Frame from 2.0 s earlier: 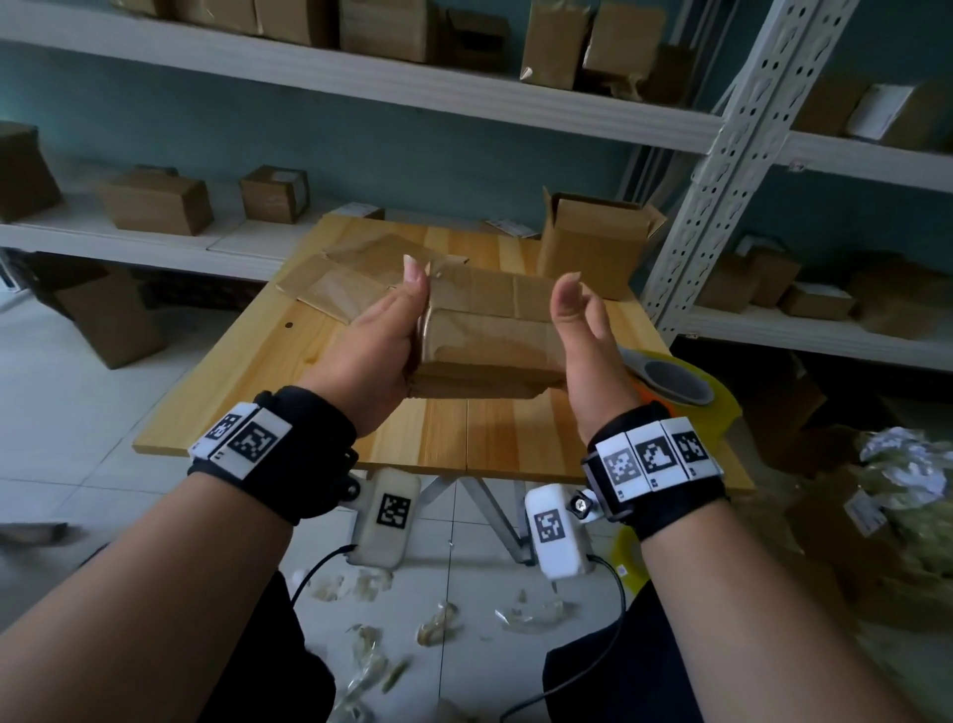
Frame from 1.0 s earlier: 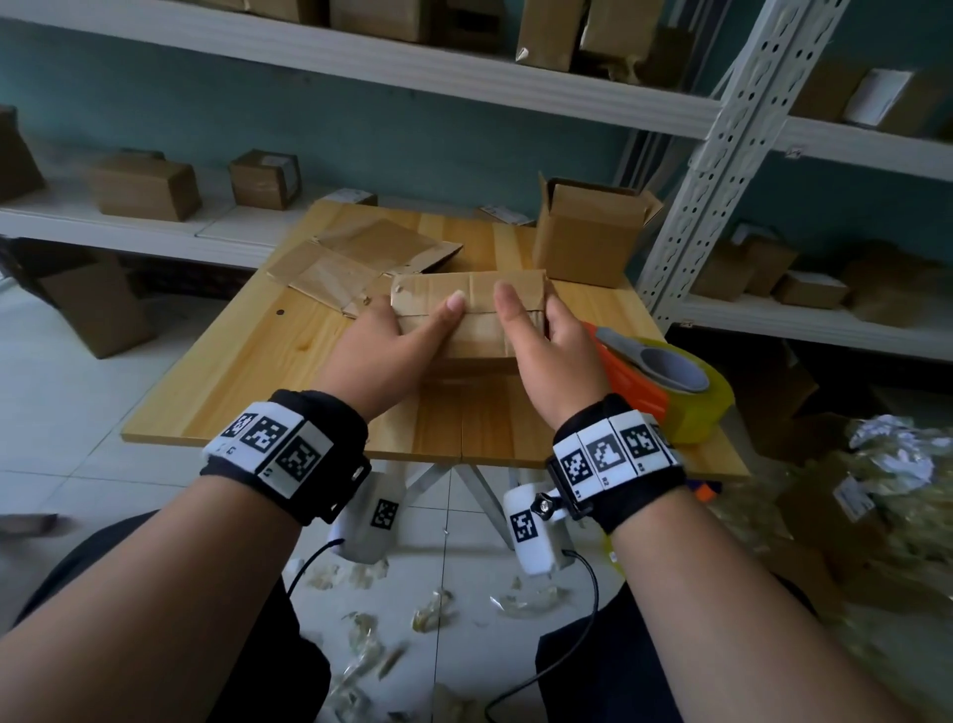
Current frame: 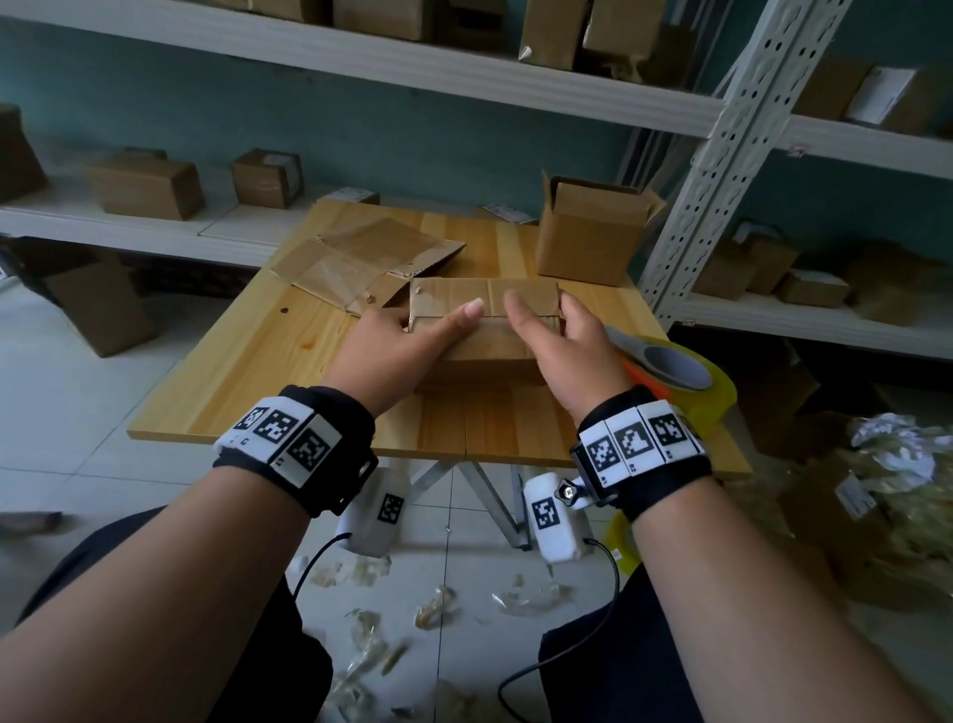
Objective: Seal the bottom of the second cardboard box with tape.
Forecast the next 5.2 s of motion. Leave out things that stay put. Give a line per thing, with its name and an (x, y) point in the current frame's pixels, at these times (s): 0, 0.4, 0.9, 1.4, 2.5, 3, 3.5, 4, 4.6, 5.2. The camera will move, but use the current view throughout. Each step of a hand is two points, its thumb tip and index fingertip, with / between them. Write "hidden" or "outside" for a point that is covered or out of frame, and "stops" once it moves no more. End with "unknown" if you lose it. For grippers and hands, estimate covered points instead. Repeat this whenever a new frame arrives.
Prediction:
small taped cardboard box: (482, 325) (489, 328) (480, 325) (468, 303) (494, 302) (482, 283) (458, 287) (464, 260) (465, 269) (459, 252)
left hand: (480, 297)/(441, 357) (466, 282)/(451, 348) (416, 257)/(426, 324) (402, 248)/(400, 324) (450, 252)/(434, 229) (463, 272)/(439, 214) (427, 248)/(406, 216) (397, 237)/(393, 233) (390, 236)/(389, 230) (365, 238)/(372, 243)
right hand: (495, 291)/(527, 289) (487, 307)/(560, 287) (522, 283)/(529, 279) (524, 282)/(532, 248) (548, 281)/(535, 328) (498, 295)/(514, 327) (485, 293)/(510, 361) (516, 305)/(513, 327) (503, 281)/(536, 347) (513, 275)/(524, 317)

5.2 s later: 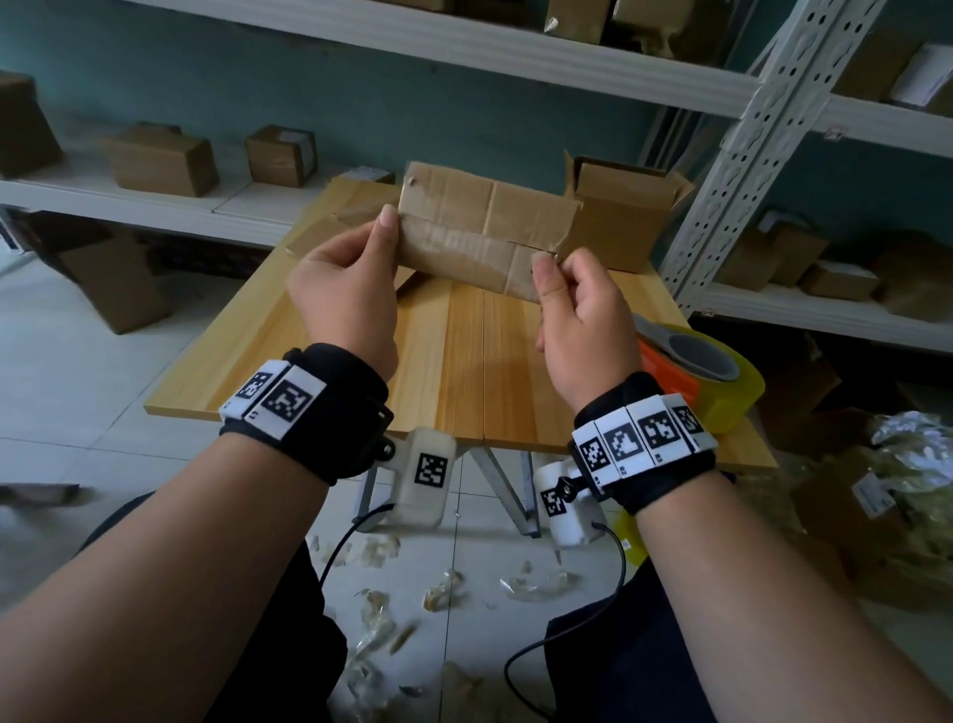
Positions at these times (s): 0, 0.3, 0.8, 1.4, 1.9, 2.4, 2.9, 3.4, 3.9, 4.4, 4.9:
small taped cardboard box: (484, 231) (493, 231) (465, 236) (498, 179) (489, 213) (503, 234) (485, 217) (501, 195) (481, 218) (511, 189) (515, 202)
left hand: (386, 214)/(394, 220) (410, 214)/(413, 214) (358, 208)/(377, 214) (414, 196)/(410, 193) (385, 196)/(392, 211) (417, 218)/(421, 210) (395, 201)/(395, 201) (420, 201)/(413, 195) (391, 197)/(391, 203) (432, 217)/(412, 186) (434, 229)/(410, 218)
right hand: (539, 256)/(549, 301) (532, 287)/(539, 328) (500, 294)/(513, 336) (543, 262)/(523, 319) (554, 246)/(554, 300) (572, 249)/(585, 307) (514, 290)/(518, 332) (532, 275)/(532, 311) (497, 300)/(530, 341) (513, 292)/(539, 321) (527, 291)/(549, 325)

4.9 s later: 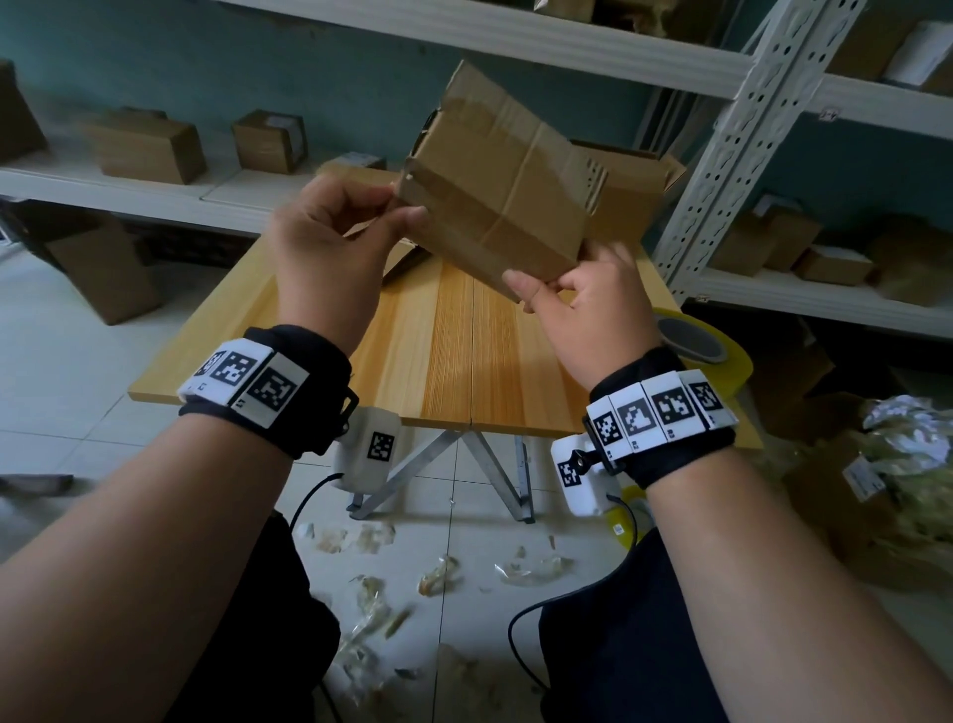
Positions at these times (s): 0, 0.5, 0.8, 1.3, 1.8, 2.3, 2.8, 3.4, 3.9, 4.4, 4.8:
small taped cardboard box: (499, 182) (479, 238) (488, 243) (518, 207) (495, 229) (476, 232) (487, 239) (485, 255) (480, 256) (485, 267) (481, 280)
left hand: (416, 210)/(392, 199) (401, 198)/(390, 184) (418, 193)/(420, 197) (450, 222)/(457, 207) (333, 182)/(421, 213) (413, 210)/(405, 209) (383, 202)/(401, 242) (380, 195)/(423, 218) (384, 200)/(423, 222) (428, 225)/(431, 235) (442, 249)/(421, 242)
right hand: (512, 273)/(536, 308) (504, 273)/(532, 337) (534, 275)/(556, 296) (571, 252)/(565, 250) (607, 197)/(581, 215) (515, 250)/(545, 219) (555, 235)/(557, 210) (569, 210)/(565, 213) (558, 212)/(561, 214) (549, 214)/(564, 218) (530, 228)/(541, 236)

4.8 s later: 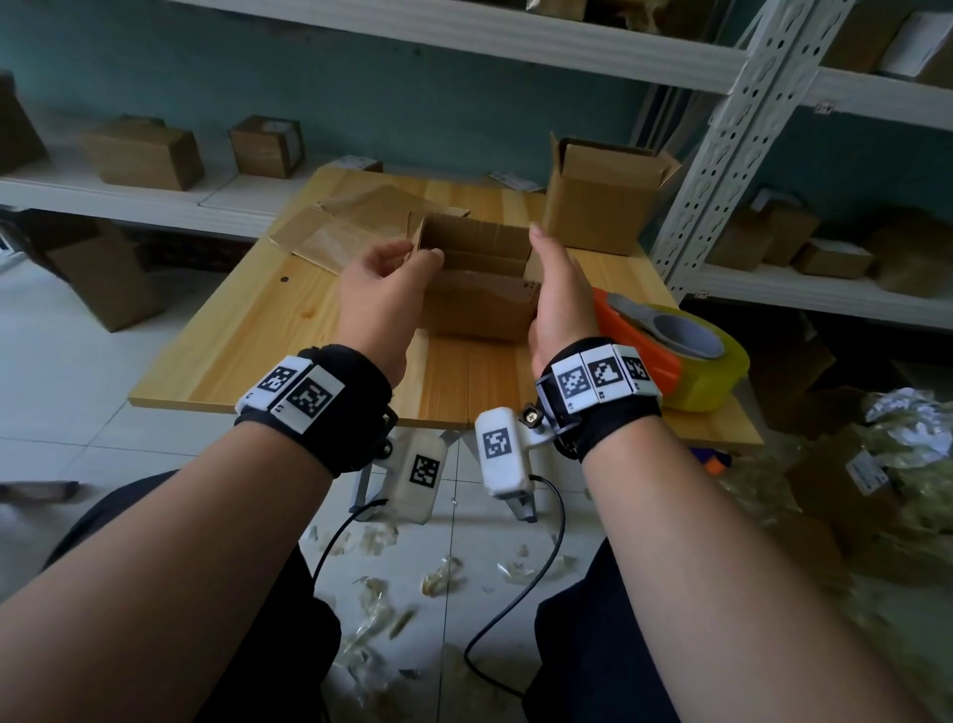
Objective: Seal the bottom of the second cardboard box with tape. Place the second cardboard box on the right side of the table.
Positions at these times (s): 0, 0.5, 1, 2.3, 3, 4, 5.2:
small taped cardboard box: (476, 280) (468, 288) (467, 288) (458, 287) (554, 173) (598, 222) (598, 222)
left hand: (437, 250)/(416, 243) (397, 229)/(386, 238) (369, 229)/(365, 234) (370, 225)/(367, 264) (476, 183)/(500, 171) (543, 159)/(534, 200) (416, 259)/(422, 264)
right hand: (523, 228)/(535, 235) (544, 241)/(549, 237) (588, 234)/(594, 240) (527, 250)/(527, 270) (619, 126)/(628, 160) (684, 174)/(673, 195) (526, 275)/(523, 255)

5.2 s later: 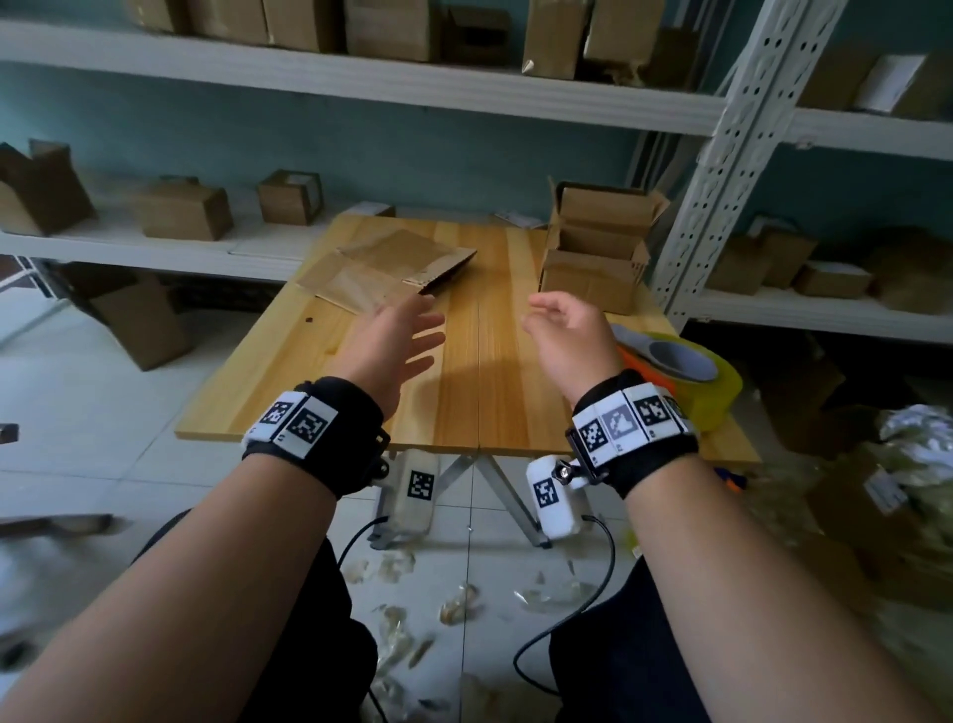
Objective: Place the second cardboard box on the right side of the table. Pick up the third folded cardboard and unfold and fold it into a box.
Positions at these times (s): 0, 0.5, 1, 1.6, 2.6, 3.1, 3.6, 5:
foldable brown cardboard box blank: (384, 270) (384, 270) (384, 270) (381, 271) (437, 285) (524, 244) (489, 274) (492, 300)
left hand: (428, 299)/(434, 302) (408, 297)/(419, 292) (320, 233)/(323, 243) (350, 275)/(351, 283) (422, 292)/(424, 280) (429, 268)/(445, 246) (422, 304)/(419, 257) (423, 322)/(425, 286)
right hand: (527, 310)/(524, 292) (517, 307)/(511, 302) (448, 257)/(439, 276) (439, 256)/(425, 283) (526, 284)/(498, 285) (514, 277)/(579, 253) (509, 309)/(542, 272) (502, 319)/(545, 291)

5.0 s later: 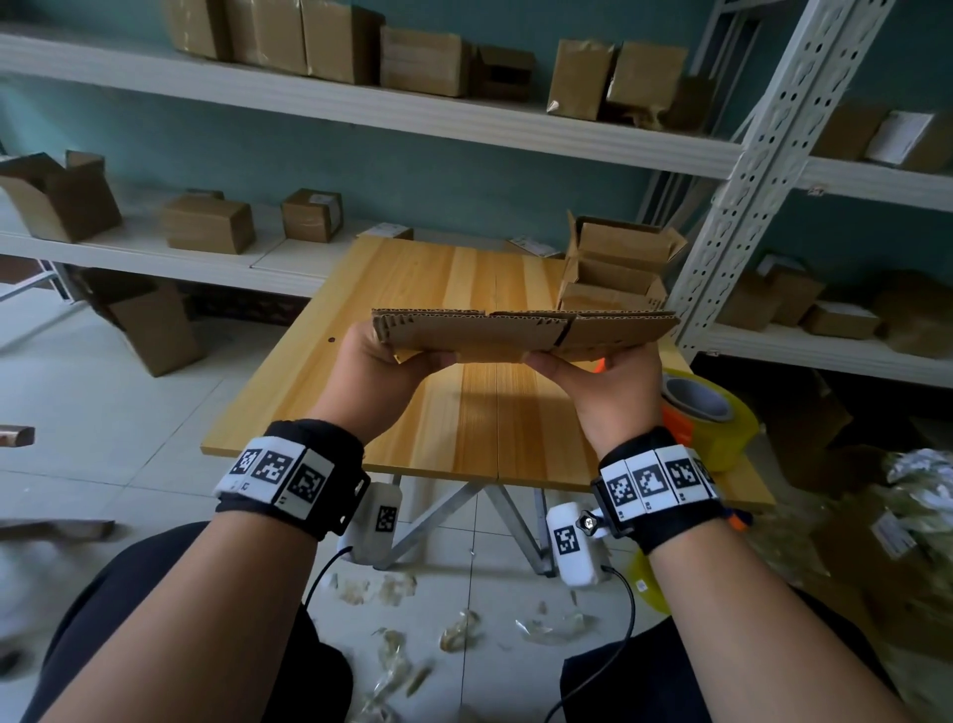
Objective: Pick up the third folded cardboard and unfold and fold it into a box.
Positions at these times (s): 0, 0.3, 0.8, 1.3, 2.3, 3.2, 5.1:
foldable brown cardboard box blank: (518, 334) (517, 336) (503, 328) (495, 323) (499, 330) (524, 340) (512, 343)
left hand: (450, 352)/(456, 319) (452, 358)/(459, 321) (459, 367)/(445, 312) (484, 391)/(449, 303) (411, 277)/(442, 318) (449, 294)/(468, 341) (454, 306)/(466, 317)
right hand: (527, 353)/(569, 327) (526, 358)/(573, 323) (504, 386)/(567, 320) (503, 403)/(550, 320) (511, 409)/(549, 299) (591, 332)/(587, 310) (561, 337)/(570, 320)

